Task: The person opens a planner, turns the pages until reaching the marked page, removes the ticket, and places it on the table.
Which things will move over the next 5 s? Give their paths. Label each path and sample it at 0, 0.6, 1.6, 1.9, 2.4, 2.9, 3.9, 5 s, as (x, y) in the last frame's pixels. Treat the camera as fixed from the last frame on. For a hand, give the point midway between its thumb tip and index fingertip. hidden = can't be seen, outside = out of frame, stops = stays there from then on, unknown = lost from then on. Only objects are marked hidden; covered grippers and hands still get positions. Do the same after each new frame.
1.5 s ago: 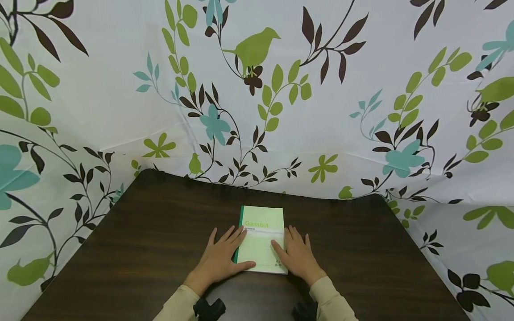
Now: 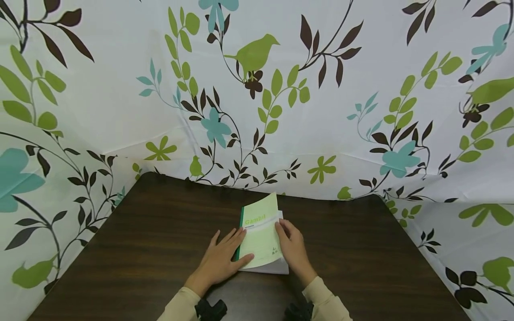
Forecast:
light green notebook: (261, 237) (257, 238) (241, 235) stops
left hand: (247, 246) (217, 227) (203, 208) (225, 229) (225, 241) stops
right hand: (273, 224) (268, 215) (222, 255) (222, 258) (231, 258) (270, 245) (262, 252) (273, 240)

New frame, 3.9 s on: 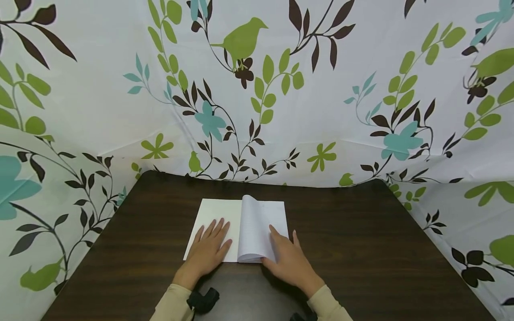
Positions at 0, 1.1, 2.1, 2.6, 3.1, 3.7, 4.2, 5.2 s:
left hand: (226, 235) (226, 235) (207, 222) (218, 218) unknown
right hand: (263, 244) (274, 232) (232, 237) (227, 251) (239, 245) (265, 238) (254, 241) (264, 248)

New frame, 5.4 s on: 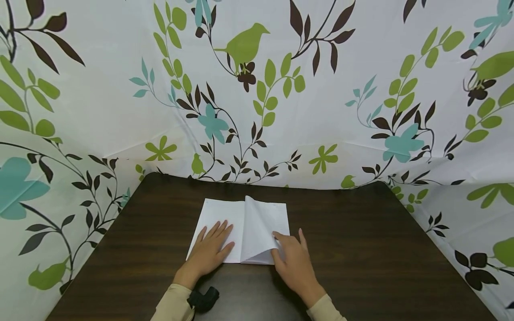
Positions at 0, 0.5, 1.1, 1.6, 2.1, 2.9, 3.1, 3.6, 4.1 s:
left hand: (229, 238) (229, 238) (203, 221) (204, 212) (233, 243) (233, 242) unknown
right hand: (272, 243) (264, 227) (233, 247) (230, 256) (236, 253) (273, 244) (268, 245) (258, 248) (270, 245)

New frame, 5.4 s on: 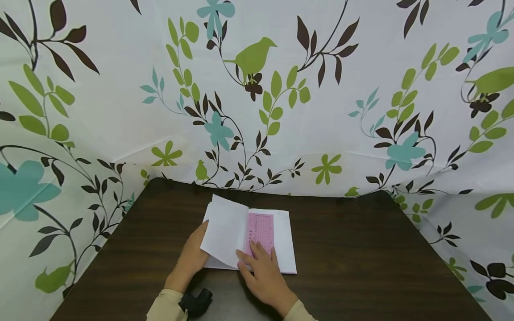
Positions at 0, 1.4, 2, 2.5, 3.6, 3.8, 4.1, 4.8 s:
pink paper ticket: (260, 236) (260, 236) (260, 236) (258, 239) (259, 239) (265, 240) (276, 239) (302, 239)
left hand: (208, 225) (240, 246) stops
right hand: (234, 262) (236, 264) (246, 255) (260, 225) (272, 218) (276, 217) (287, 217) (311, 219)

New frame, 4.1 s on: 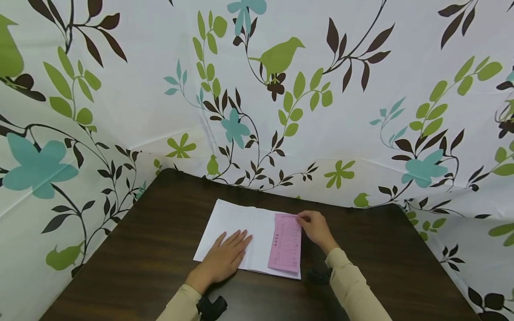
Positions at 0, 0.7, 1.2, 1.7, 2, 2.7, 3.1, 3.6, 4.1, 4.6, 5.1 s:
light green notebook: (251, 238) (251, 238) (251, 238) (251, 238) (251, 238) (251, 238) (251, 238) (252, 239) (251, 238) (255, 238) (269, 241)
pink paper ticket: (286, 243) (313, 245) (316, 249) stops
left hand: (246, 248) (246, 248) (246, 248) (246, 250) (245, 250) (246, 250) (237, 243) (200, 224) (199, 219) (212, 207) (242, 225)
right hand: (296, 221) (320, 224) (324, 229) (326, 226) (297, 239) (267, 266) (267, 268) (270, 268) (270, 268) (275, 258) (290, 237)

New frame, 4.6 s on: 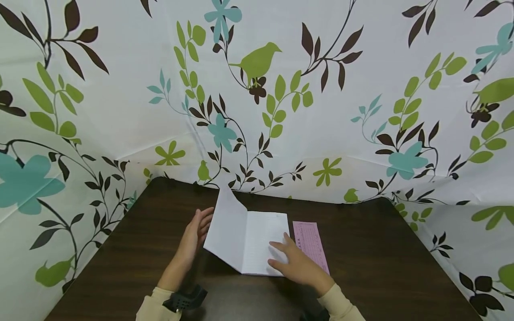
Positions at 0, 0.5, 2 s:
light green notebook: (247, 239) (260, 241) (268, 242)
left hand: (203, 211) (233, 227) unknown
right hand: (266, 258) (281, 236) unknown

